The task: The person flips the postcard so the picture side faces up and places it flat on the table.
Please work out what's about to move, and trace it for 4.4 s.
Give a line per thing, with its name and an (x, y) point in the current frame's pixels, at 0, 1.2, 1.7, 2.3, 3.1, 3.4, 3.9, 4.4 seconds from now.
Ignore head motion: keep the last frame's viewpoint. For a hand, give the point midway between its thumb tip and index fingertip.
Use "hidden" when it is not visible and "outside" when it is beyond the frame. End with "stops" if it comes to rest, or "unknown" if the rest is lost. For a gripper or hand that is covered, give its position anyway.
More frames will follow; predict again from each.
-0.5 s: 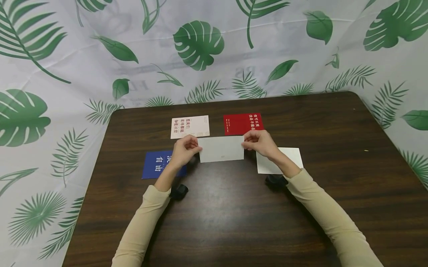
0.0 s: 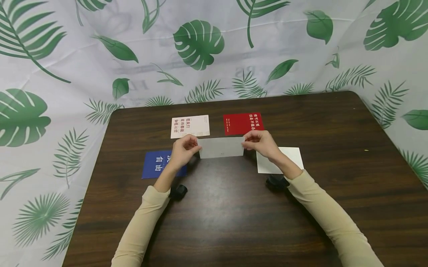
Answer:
blue postcard with white back: (221, 148) (222, 151) (221, 154) (221, 158) stops
left hand: (201, 146) (202, 155) (202, 157) (204, 159) (205, 161) (204, 161) (216, 152) (237, 148)
right hand: (245, 143) (244, 153) (243, 155) (243, 160) (243, 162) (244, 162) (256, 150) (274, 146)

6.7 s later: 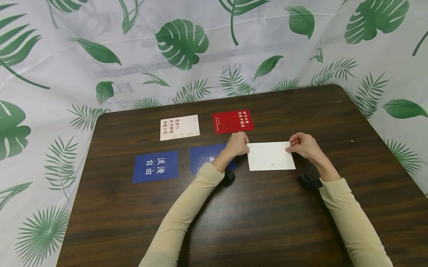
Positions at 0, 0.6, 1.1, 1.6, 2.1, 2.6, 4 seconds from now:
red postcard with white back: (271, 156) (271, 148) (270, 140) (268, 139) (269, 142) (270, 140) (268, 148)
left hand: (249, 147) (251, 139) (251, 133) (250, 133) (251, 138) (249, 141) (251, 154)
right hand: (290, 146) (293, 136) (294, 131) (295, 132) (296, 136) (293, 138) (288, 145)

